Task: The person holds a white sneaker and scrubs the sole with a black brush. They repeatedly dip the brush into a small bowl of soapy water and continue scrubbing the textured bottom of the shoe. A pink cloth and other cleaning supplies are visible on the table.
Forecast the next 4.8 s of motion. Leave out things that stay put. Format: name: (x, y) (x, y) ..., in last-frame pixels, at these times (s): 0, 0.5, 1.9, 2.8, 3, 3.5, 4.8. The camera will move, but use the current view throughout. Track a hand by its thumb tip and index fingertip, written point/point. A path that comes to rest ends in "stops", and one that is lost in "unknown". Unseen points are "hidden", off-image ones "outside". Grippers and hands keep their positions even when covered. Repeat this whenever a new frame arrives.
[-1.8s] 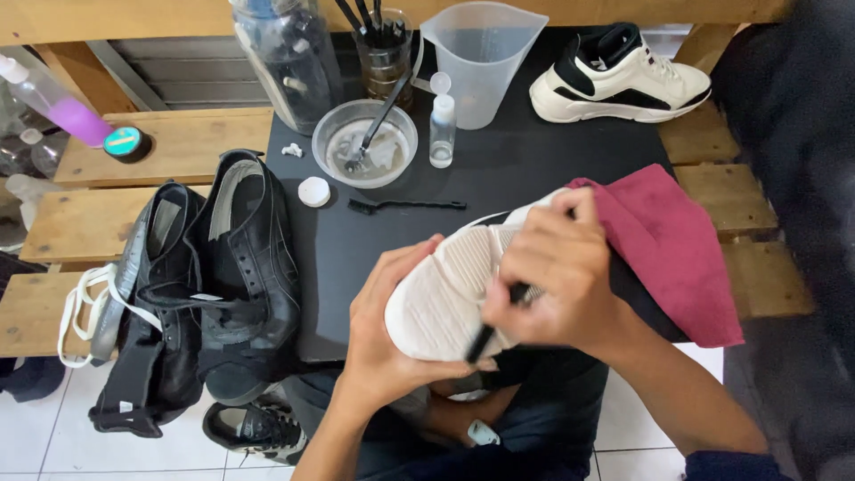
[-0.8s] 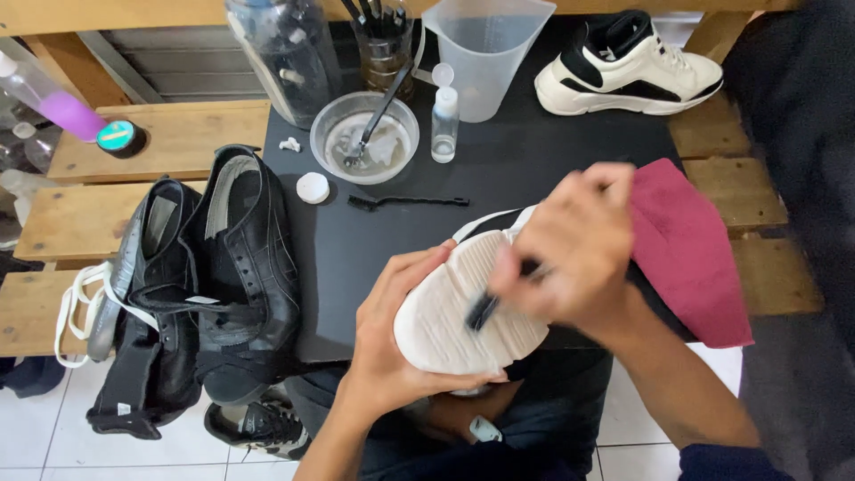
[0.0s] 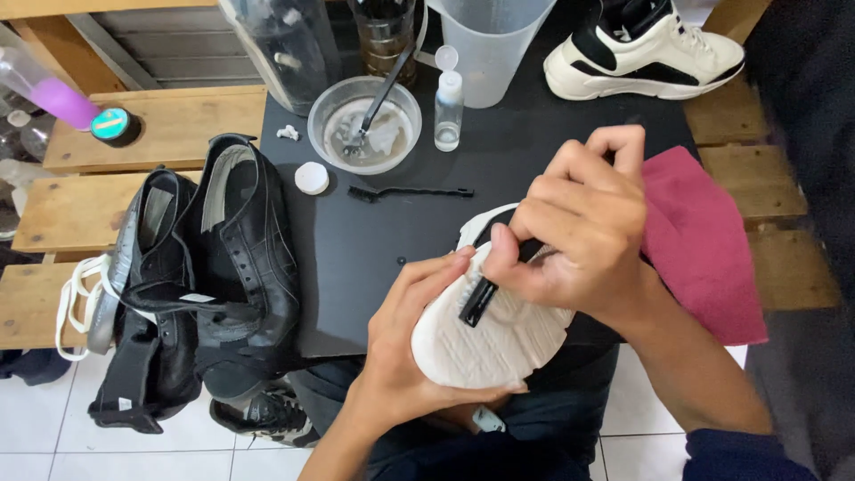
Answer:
white sneaker with black trim: (494, 305) (505, 307) (511, 294) (504, 291) (501, 286) (500, 287) (487, 275)
black scrubbing brush: (532, 246) (540, 249) (578, 262) (568, 263) (568, 254) (570, 207) (544, 228)
left hand: (520, 392)/(462, 263) (528, 395)/(475, 267) (532, 401)/(478, 275) (522, 396)/(461, 275) (522, 394)/(453, 269) (495, 388)/(447, 267) (485, 370)/(444, 253)
right hand: (499, 209)/(541, 249) (515, 218)/(546, 250) (545, 239)/(575, 281) (541, 249)/(566, 280) (536, 238)/(562, 274) (549, 185)/(573, 212) (527, 212)/(545, 232)

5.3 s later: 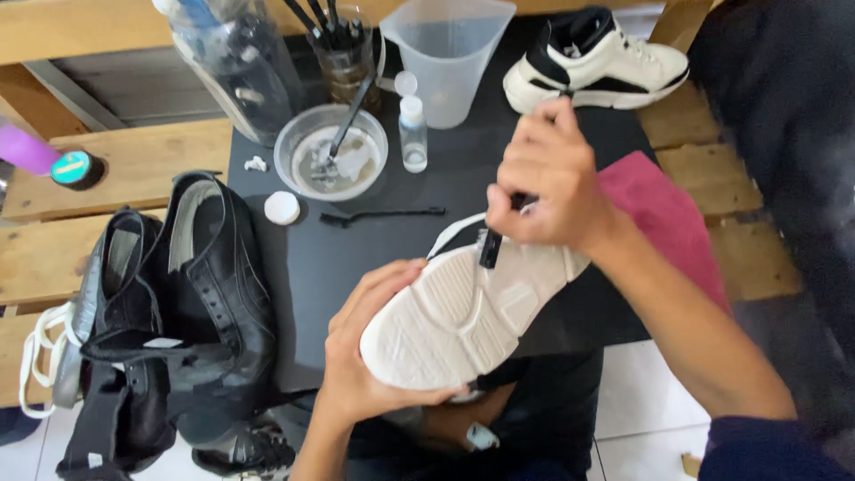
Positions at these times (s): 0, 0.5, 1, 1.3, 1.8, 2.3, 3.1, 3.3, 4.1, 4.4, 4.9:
white sneaker with black trim: (468, 294) (466, 296) (459, 303) (457, 294) (463, 296) (464, 300) (456, 298) (449, 300) (432, 304) (432, 307) (450, 307)
black scrubbing brush: (521, 194) (512, 255) (506, 216) (492, 230) (504, 209) (512, 214) (507, 267) (491, 257) (382, 137) (374, 101) (373, 94)
left hand: (465, 390)/(417, 275) (464, 399)/(408, 281) (449, 391)/(397, 278) (443, 383)/(396, 268) (451, 388)/(402, 271) (457, 385)/(403, 276) (465, 389)/(415, 278) (458, 388)/(405, 276) (414, 391)/(365, 278) (416, 391)/(372, 277) (444, 396)/(391, 279)
right hand: (495, 178)/(523, 198) (489, 244)/(511, 261) (479, 213)/(501, 228) (471, 231)/(489, 243) (480, 201)/(501, 219) (481, 203)/(509, 223) (458, 257)/(487, 288) (452, 248)/(473, 275) (385, 164)/(360, 158) (375, 115)/(345, 110) (370, 102)/(361, 86)

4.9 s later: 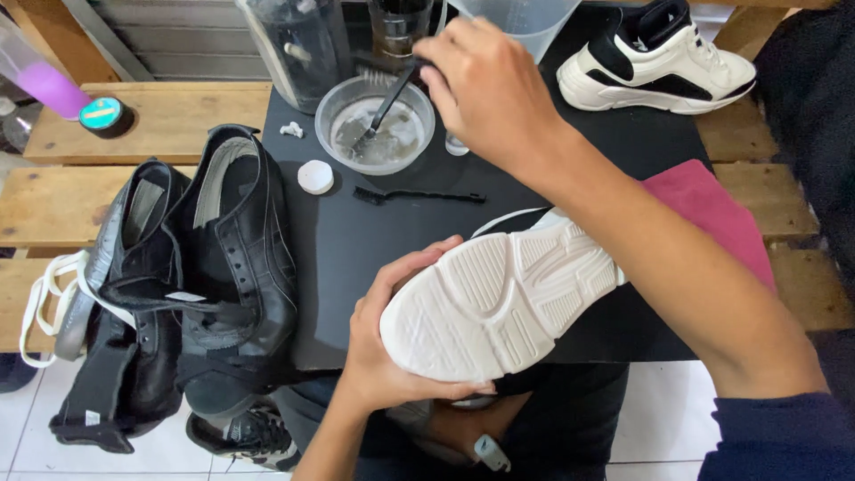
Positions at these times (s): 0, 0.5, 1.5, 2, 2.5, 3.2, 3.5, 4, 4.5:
white sneaker with black trim: (502, 294) (521, 281) (535, 298) (526, 301) (517, 293) (509, 304) (512, 304) (509, 295) (511, 294)
black scrubbing brush: (430, 61) (516, 30) (635, 245) (613, 247) (608, 250) (576, 250) (574, 224) (565, 257) (567, 263)
left hand: (488, 391)/(439, 257) (497, 382)/(444, 246) (540, 415)/(500, 284) (538, 419)/(493, 293) (533, 413)/(470, 283) (508, 414)/(456, 291) (497, 414)/(455, 293) (504, 412)/(448, 284) (502, 406)/(448, 280)
right hand: (426, 70)/(419, 52) (552, 65)/(529, 51) (574, 231)/(604, 264) (561, 226)/(588, 268) (560, 238)/(586, 276) (545, 245)/(576, 262) (543, 217)/(570, 233) (531, 253)/(568, 271) (535, 257)/(573, 279)

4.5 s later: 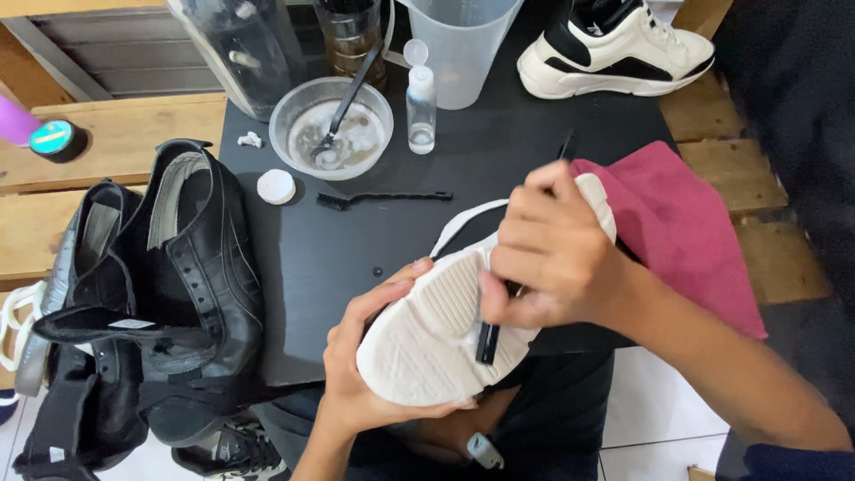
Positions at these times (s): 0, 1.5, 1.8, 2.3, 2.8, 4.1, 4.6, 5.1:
white sneaker with black trim: (470, 294) (479, 301) (474, 296) (472, 292) (472, 294) (479, 289) (511, 289) (516, 298)
black scrubbing brush: (521, 259) (545, 200) (540, 211) (528, 234) (546, 249) (546, 250) (567, 285) (616, 239)
left hand: (468, 409)/(406, 285) (468, 406)/(419, 285) (460, 402)/(415, 282) (465, 397)/(413, 276) (479, 402)/(412, 277) (494, 407)/(434, 292) (525, 417)/(463, 322) (523, 419)/(455, 329)
right hand: (489, 255)/(529, 275) (517, 198)/(546, 210) (498, 217)/(535, 228) (509, 231)/(524, 252) (506, 242)/(534, 261) (505, 240)/(527, 270) (539, 260)/(562, 302) (602, 212)/(614, 256)

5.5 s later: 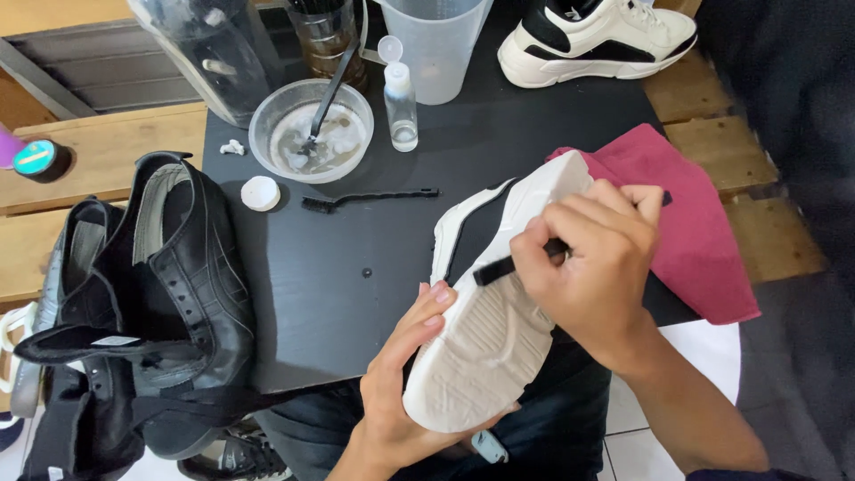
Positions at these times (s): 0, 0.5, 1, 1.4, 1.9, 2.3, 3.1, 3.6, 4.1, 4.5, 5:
white sneaker with black trim: (497, 289) (499, 273) (495, 273) (498, 280) (481, 285) (469, 283) (467, 272) (460, 277) (460, 284) stops
black scrubbing brush: (566, 240) (536, 307) (545, 289) (555, 268) (548, 239) (537, 226) (526, 250) (508, 254) (511, 225) (517, 213) (513, 230)
left hand: (511, 411)/(435, 320) (517, 399)/(440, 317) (516, 406)/(440, 317) (515, 411)/(443, 321) (503, 409)/(425, 309) (479, 403)/(408, 291) (477, 393)/(404, 275) (470, 394)/(397, 280) (471, 398)/(401, 283) (462, 391)/(397, 276) (469, 392)/(406, 278)
right hand: (551, 218)/(563, 262) (507, 277)/(534, 323) (518, 256)/(527, 300) (533, 236)/(541, 282) (528, 210)/(546, 253) (518, 203)/(532, 236) (496, 240)/(517, 268) (487, 250)/(508, 274) (495, 215)/(505, 247) (490, 190)/(514, 222) (485, 212)/(507, 242)

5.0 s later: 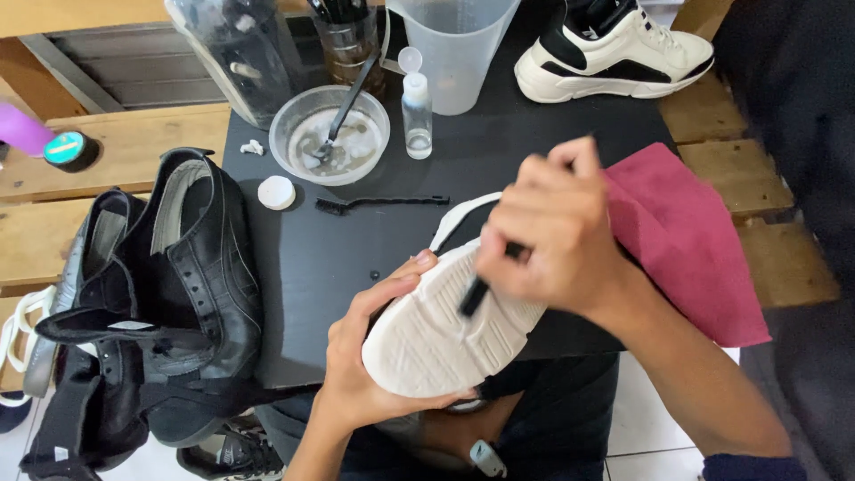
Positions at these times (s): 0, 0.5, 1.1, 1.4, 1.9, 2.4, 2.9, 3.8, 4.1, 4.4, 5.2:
white sneaker with black trim: (468, 291) (467, 285) (463, 287) (455, 289) (450, 297) (470, 308) (473, 308) (475, 289) (477, 288) (478, 285) (480, 265)
black scrubbing brush: (521, 240) (518, 261) (517, 243) (513, 237) (505, 239) (493, 234) (495, 225) (495, 155) (496, 179) (501, 155) (516, 144)
left hand: (469, 398)/(413, 282) (468, 395)/(414, 278) (447, 392)/(413, 257) (425, 389)/(413, 238) (420, 397)/(426, 242) (431, 396)/(440, 244) (433, 400)/(442, 248) (429, 386)/(434, 234) (434, 380)/(435, 231) (434, 378)/(438, 232) (440, 356)/(441, 202)
right hand: (494, 221)/(514, 251) (489, 243)/(517, 269) (490, 226)/(516, 241) (467, 256)/(504, 250) (460, 259)/(502, 268) (466, 233)/(490, 243) (454, 229)/(492, 239) (442, 168)/(496, 174) (452, 182)/(501, 192) (455, 164)/(498, 173) (471, 147)/(516, 150)

